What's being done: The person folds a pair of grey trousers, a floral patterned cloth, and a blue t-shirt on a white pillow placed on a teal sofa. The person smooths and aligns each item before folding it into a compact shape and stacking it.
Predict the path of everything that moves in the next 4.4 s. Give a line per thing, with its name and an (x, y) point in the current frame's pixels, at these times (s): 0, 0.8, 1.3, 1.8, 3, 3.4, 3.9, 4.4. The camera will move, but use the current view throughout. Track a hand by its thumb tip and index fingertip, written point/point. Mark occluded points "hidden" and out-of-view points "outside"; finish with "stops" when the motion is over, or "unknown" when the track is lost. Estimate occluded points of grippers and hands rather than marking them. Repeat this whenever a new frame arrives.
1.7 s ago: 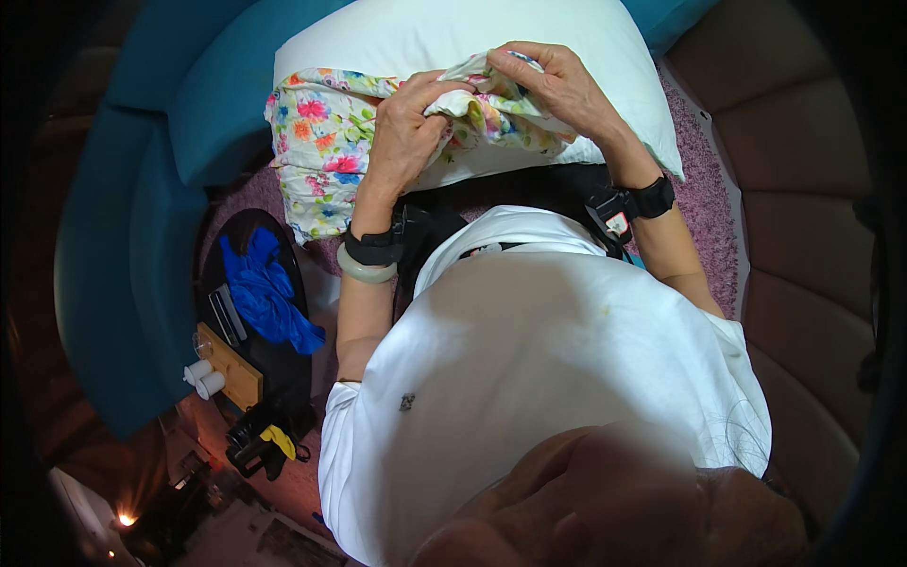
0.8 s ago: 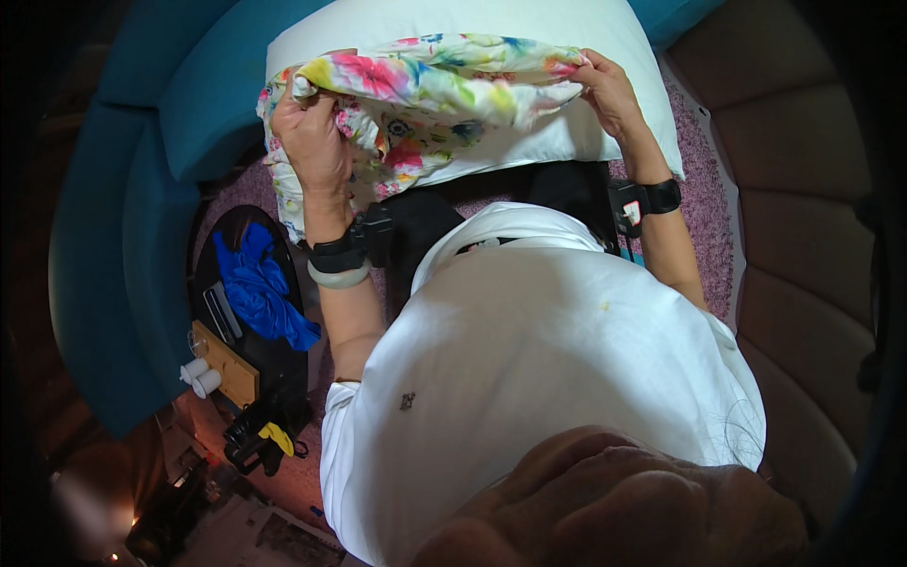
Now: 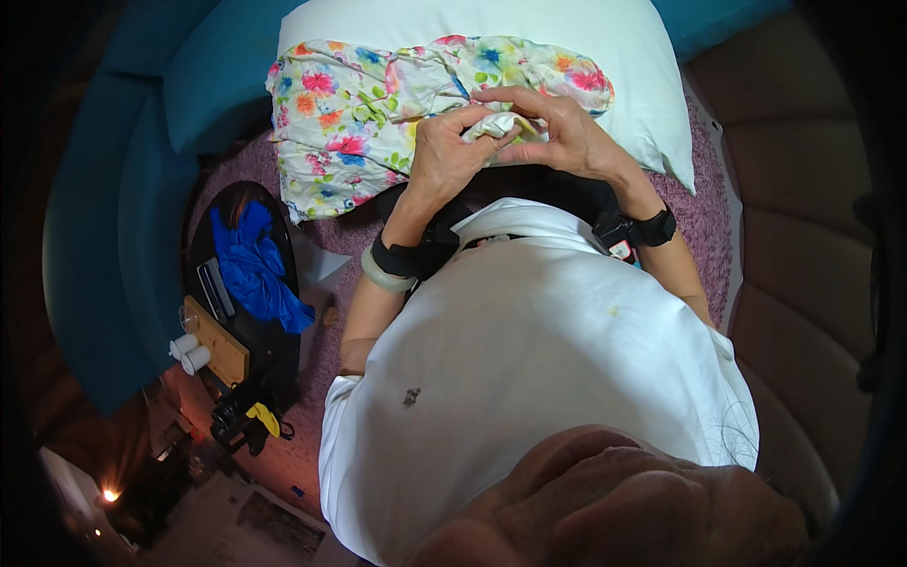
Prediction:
floral patterned cloth: (390, 111) (455, 117) (373, 111) (383, 115) (391, 111) (398, 105) (480, 71) (509, 104)
left hand: (509, 132)/(499, 120) (463, 71)/(444, 78) (466, 53)/(470, 38) (511, 94)/(516, 79) (262, 68)/(255, 30) (244, 72)/(243, 45) unknown
right hand: (507, 143)/(489, 99) (520, 180)/(535, 176) (513, 146)/(505, 136) (519, 114)/(510, 107) (519, 179)/(508, 154) (543, 125)/(545, 109) (600, 82)/(582, 71) (657, 85)/(646, 82)

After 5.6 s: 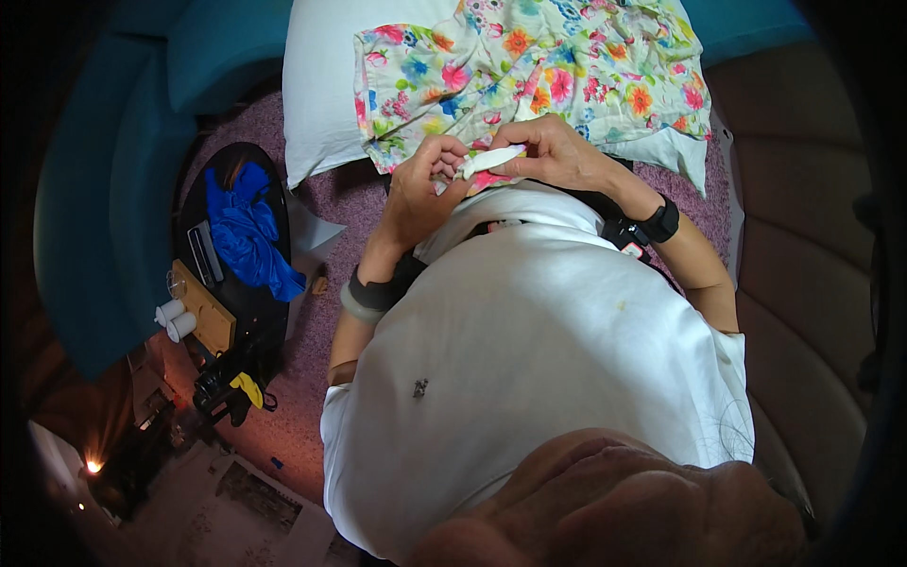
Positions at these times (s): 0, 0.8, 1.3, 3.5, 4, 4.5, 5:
floral patterned cloth: (536, 79) (535, 59) (603, 48) (674, 22) (268, 15) outside outside
left hand: (474, 172)/(466, 149) (382, 35)/(365, 43) (456, 64)/(450, 50) unknown
right hand: (496, 171)/(491, 160) (491, 129)/(486, 128) (492, 107)/(481, 91) unknown

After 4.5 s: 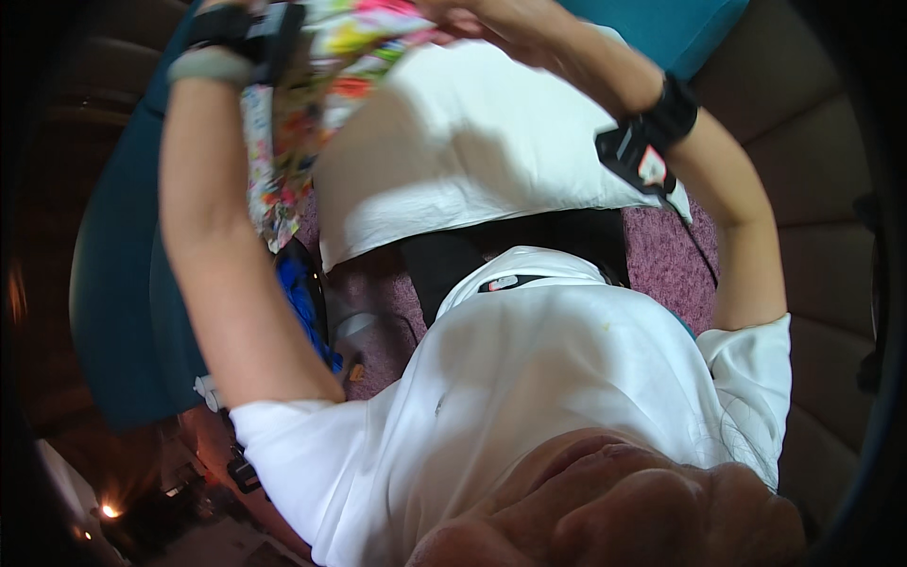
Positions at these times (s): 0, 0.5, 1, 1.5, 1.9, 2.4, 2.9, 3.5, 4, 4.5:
floral patterned cloth: (326, 78) (415, 84) (431, 103) (434, 102) (437, 101) (430, 102) (416, 116) (422, 121) (417, 96) (244, 62)
left hand: outside (520, 75)/(516, 70) (469, 120)/(484, 136) (503, 119)/(512, 118) (462, 106)/(465, 112) (330, 126)/(334, 135) (275, 162)/(280, 167) (312, 199)/(314, 209) (219, 164)/(227, 153) (189, 68)/(196, 64)
right hand: outside (577, 121)/(579, 119) (584, 109)/(590, 104) (580, 107)/(584, 103) (574, 121)/(578, 118) (592, 92)/(595, 86) (587, 87)/(590, 84) (584, 106)/(587, 103) (651, 26)/(641, 24) outside

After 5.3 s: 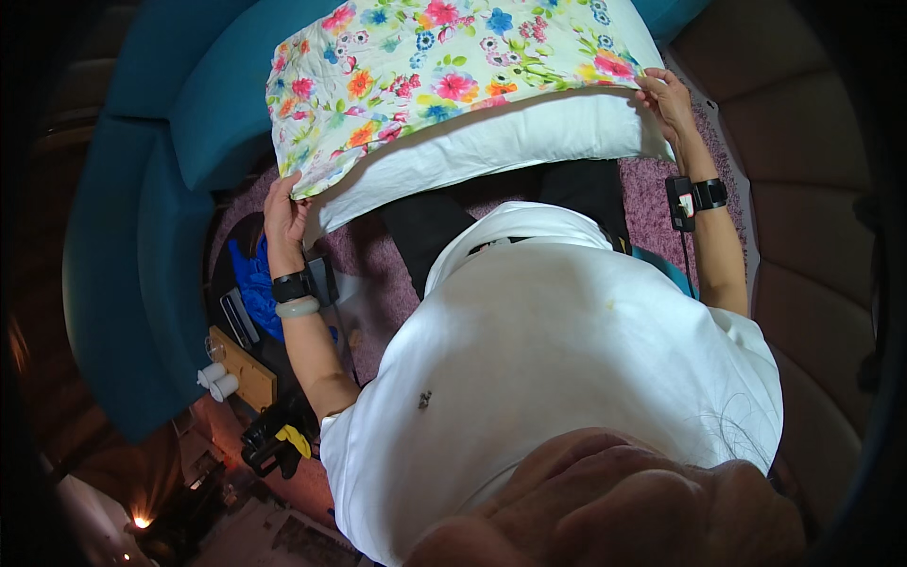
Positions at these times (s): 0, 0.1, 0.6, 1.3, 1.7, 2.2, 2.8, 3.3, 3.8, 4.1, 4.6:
floral patterned cloth: (446, 68) (439, 61) (430, 54) (431, 46) stops
left hand: (295, 171)/(297, 166) (295, 171)/(296, 166) (286, 151)/(268, 152) (434, 63)/(403, 34) (331, 82)/(289, 82) outside (304, 44)/(277, 49) (421, 29)/(398, 1) (449, 50)/(425, 18) (451, 53)/(424, 19) (556, 43)/(538, 2)
right hand: (634, 75)/(639, 70) (633, 74)/(638, 69) (628, 62)/(640, 54) (499, 53)/(500, 15) (598, 40)/(617, 14) outside outside (442, 17)/outside (468, 43)/(460, 9) (557, 14)/outside outside

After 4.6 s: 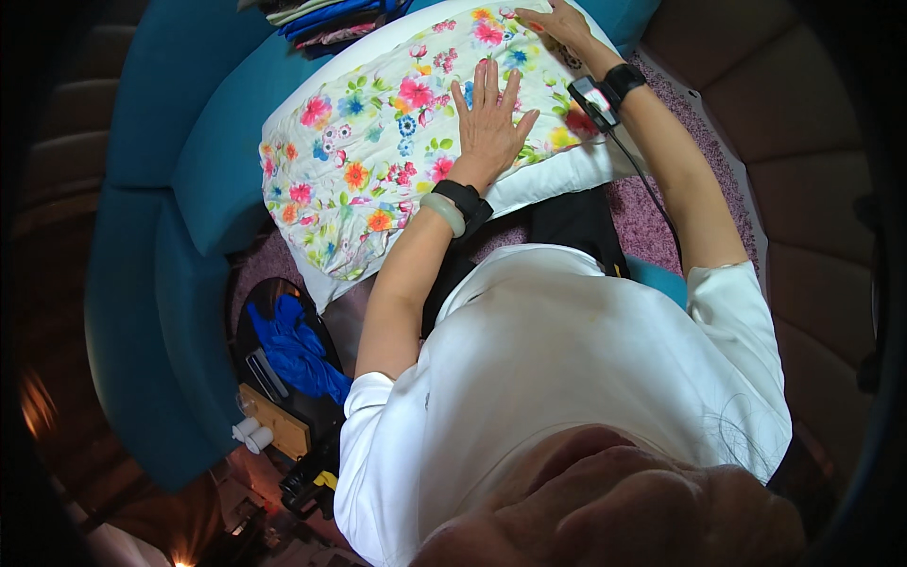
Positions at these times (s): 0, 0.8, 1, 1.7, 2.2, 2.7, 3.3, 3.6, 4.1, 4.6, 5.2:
floral patterned cloth: (418, 128) (428, 133) (424, 133) (396, 155) (390, 162) (389, 159) (395, 159) (393, 157) (391, 163) stops
left hand: (534, 109)/(511, 67) (613, 140)/(598, 110) (594, 131)/(588, 116) (508, 147)/(504, 134) (492, 181)/(478, 170) (515, 180)/(488, 141) (535, 164)/(540, 150) (539, 177)/(540, 169) (455, 171)/(440, 168) (463, 176)/(455, 180) (467, 188)/(459, 190)
right hand: (535, 25)/(538, 24) (546, 17)/(525, 15) (542, 15)/(525, 14) (442, 2)/(444, 4) (385, 29)/(393, 26) (423, 106)/(399, 85) (416, 70)/(408, 38) (428, 70)/(413, 47) (434, 119)/(416, 93) unknown

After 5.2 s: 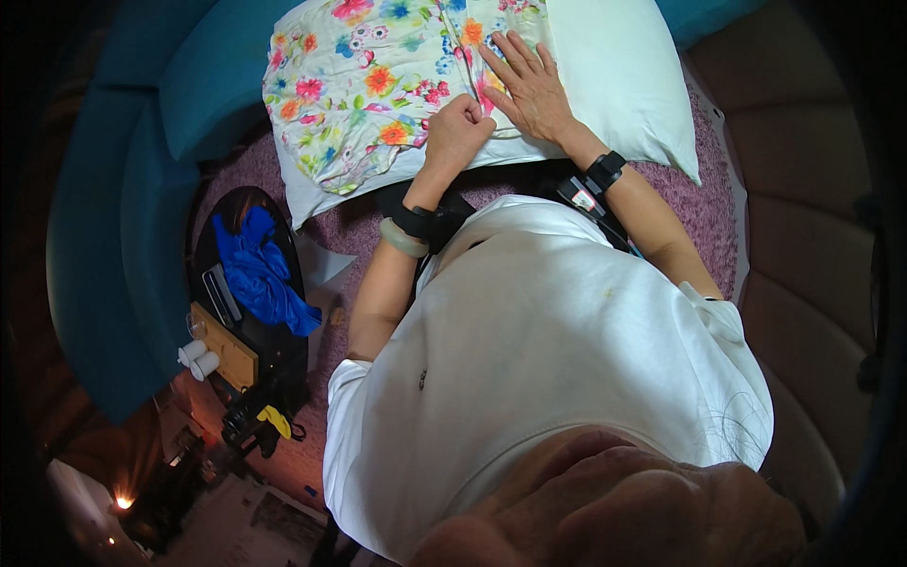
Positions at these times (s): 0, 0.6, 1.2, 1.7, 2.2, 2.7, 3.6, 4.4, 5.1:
floral patterned cloth: (408, 82) (411, 72) (410, 84) (418, 90) (405, 91) (433, 63) (445, 63) (461, 87) (481, 56)
left hand: (489, 122)/(478, 122) (415, 110)/(403, 110) (311, 122)/(293, 138) (328, 133)/(325, 133) (327, 144)/(314, 144) (387, 116)/(390, 98) (447, 141)/(437, 119) (408, 135)/(372, 134) (457, 128)/(451, 106)
right hand: (486, 89)/(481, 48) (448, 72)/(438, 32) (335, 70)/(320, 41) (316, 62)/(286, 47) (300, 66)/(294, 66) (365, 0)/(356, 3) (399, 72)/(379, 45) (319, 38)/(335, 21) outside

